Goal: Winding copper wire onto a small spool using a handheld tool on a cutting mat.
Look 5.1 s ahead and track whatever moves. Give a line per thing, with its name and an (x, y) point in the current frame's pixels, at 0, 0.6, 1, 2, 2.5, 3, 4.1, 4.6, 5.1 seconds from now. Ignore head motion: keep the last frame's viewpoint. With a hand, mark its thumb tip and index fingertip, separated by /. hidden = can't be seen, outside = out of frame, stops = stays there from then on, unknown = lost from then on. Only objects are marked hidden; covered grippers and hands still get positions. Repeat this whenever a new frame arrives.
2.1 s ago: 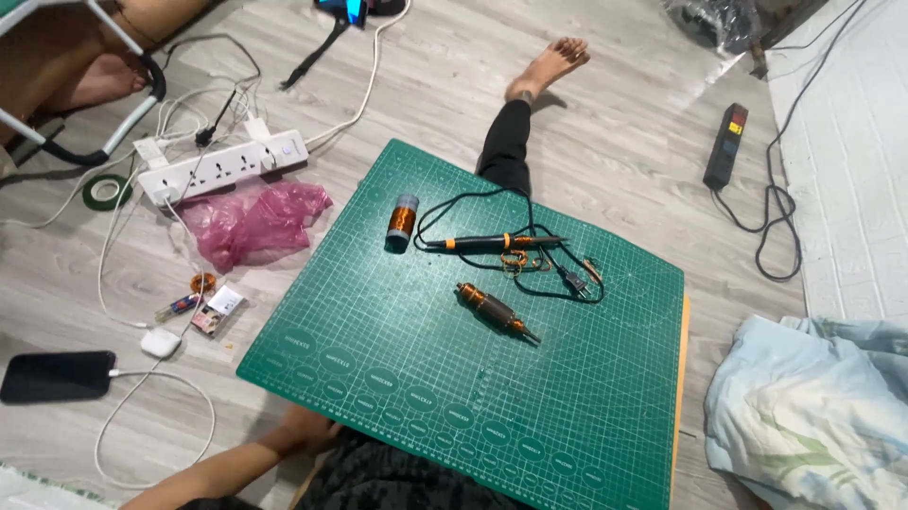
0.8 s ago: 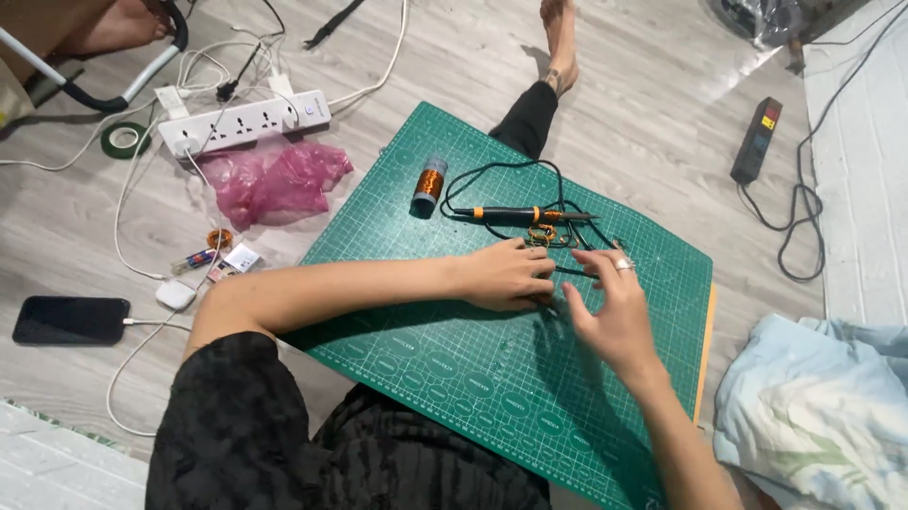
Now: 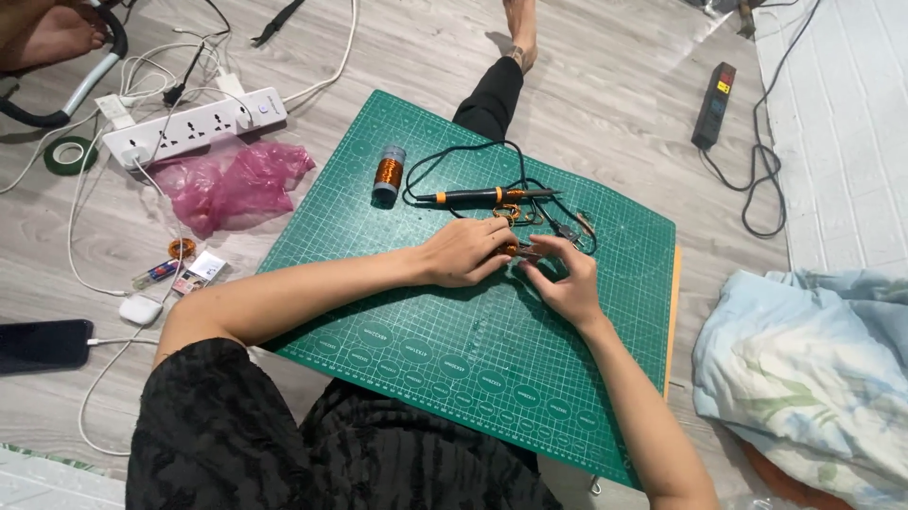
copper-wound motor armature with metal shaft: (499, 249) (495, 239) (488, 243) (486, 250) (491, 236) (491, 233) (480, 238) (493, 267) (498, 264)
left hand: (509, 259)/(509, 246) (505, 243)/(524, 224) (505, 247)/(527, 236) (505, 256)/(511, 241) (503, 244)/(518, 229) (504, 241)/(514, 228) (500, 243)/(513, 239) (505, 284)/(520, 256) (514, 273)/(523, 266)
right hand: (521, 265)/(528, 236) (532, 252)/(524, 244) (515, 259)/(520, 247) (522, 248)/(520, 246) (520, 258)/(508, 247) (529, 257)/(515, 246) (529, 261)/(509, 259) (539, 237)/(533, 222) (546, 236)/(546, 235)

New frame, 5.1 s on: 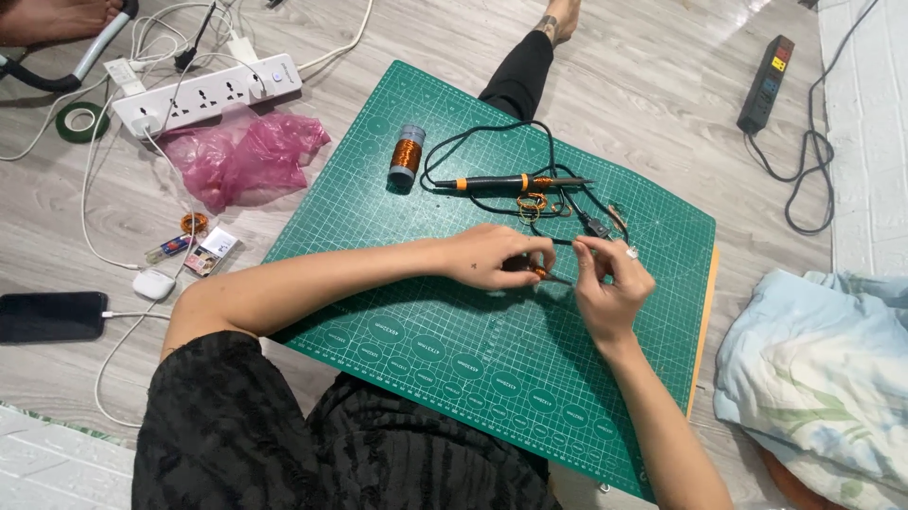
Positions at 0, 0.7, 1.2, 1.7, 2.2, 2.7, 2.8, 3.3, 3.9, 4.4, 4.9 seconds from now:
copper-wound motor armature with metal shaft: (521, 265) (507, 214) (518, 274) (518, 276) (505, 215) (510, 222) (508, 217) (513, 252) (518, 269) stops
left hand: (538, 275)/(548, 267) (521, 200)/(528, 195) (536, 288)/(543, 280) (535, 288)/(552, 281) (527, 218)/(537, 208) (531, 228)/(540, 215) (529, 224)/(538, 211) (536, 258)/(547, 254) (535, 286)/(549, 257) (534, 283)/(548, 270) (537, 281)/(544, 269)
right hand: (577, 238)/(577, 237) (564, 259)/(537, 242) (561, 252)/(554, 249) (563, 248)/(587, 266) (554, 262)/(550, 262) (548, 277)/(525, 256) (552, 275)/(529, 256) (563, 258)/(546, 245) (559, 248)/(575, 254) (557, 252)/(579, 260) (556, 252)/(578, 265)

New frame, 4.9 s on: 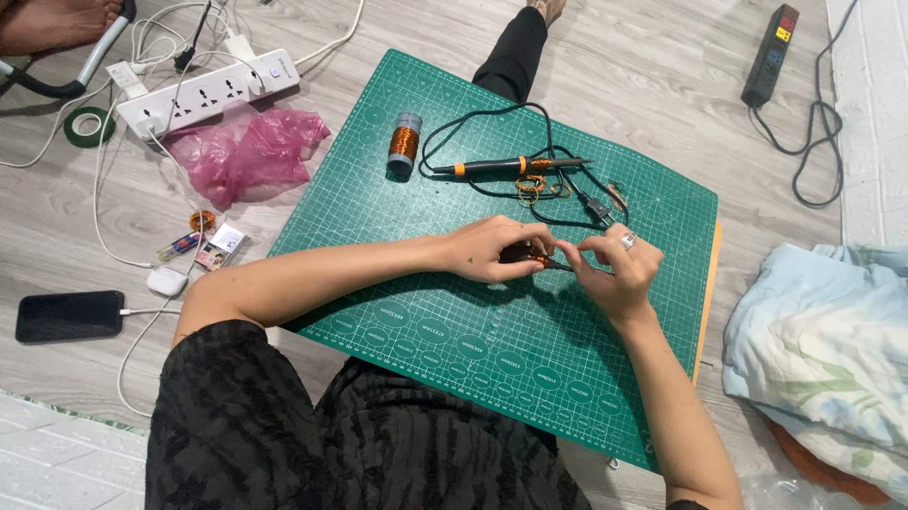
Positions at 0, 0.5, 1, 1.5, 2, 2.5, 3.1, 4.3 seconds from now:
copper-wound motor armature with metal shaft: (519, 254) (514, 217) (514, 228) (517, 261) (519, 267) (521, 257) (510, 219) (519, 257)
left hand: (541, 265)/(549, 253) (537, 221)/(541, 211) (538, 233)/(547, 224) (535, 273)/(553, 259) (535, 277)/(557, 266) (538, 275)/(551, 243) (540, 226)/(541, 216) (540, 273)/(555, 253)
right hand: (560, 236)/(583, 248) (555, 243)/(552, 242) (560, 242)/(545, 233) (554, 237)/(547, 225) (557, 230)/(552, 222) (567, 236)/(588, 247) (558, 255)/(559, 257) (562, 244)/(566, 245)

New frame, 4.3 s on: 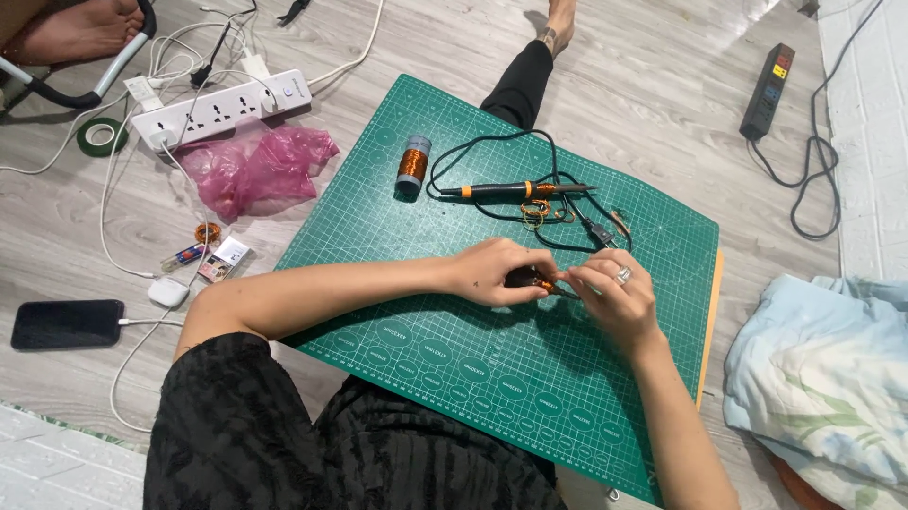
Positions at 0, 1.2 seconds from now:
left hand: (543, 293)/(558, 275) (546, 300)/(549, 292)
right hand: (564, 266)/(569, 267) (549, 271)/(544, 264)

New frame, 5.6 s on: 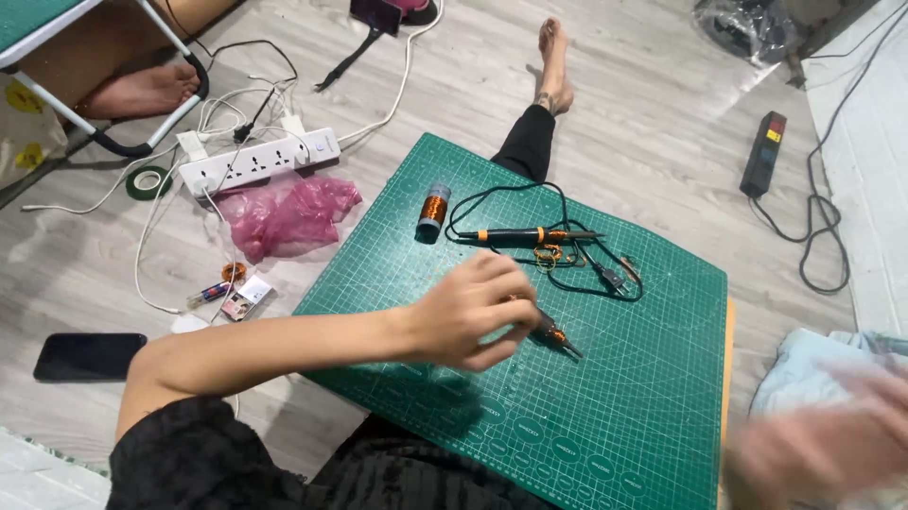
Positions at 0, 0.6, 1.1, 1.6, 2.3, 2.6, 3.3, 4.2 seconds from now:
copper-wound motor armature with metal shaft: (541, 326) (535, 315) (533, 283) (530, 280) (537, 290) (535, 293) (519, 305) (514, 305)
left hand: (521, 329)/(526, 328) (545, 327)/(553, 312) (552, 295)/(563, 280) (550, 292)/(559, 274) (555, 302)/(568, 289) (548, 294)/(567, 293) (545, 282)/(543, 298) (542, 275)/(540, 292)
right hand: (727, 308)/(764, 310) (563, 314)/(558, 296) (566, 306)/(570, 285) (562, 313)/(550, 298) (574, 294)/(567, 288) (565, 300)/(565, 303) (587, 295)/(583, 307) (566, 310)/(576, 282)

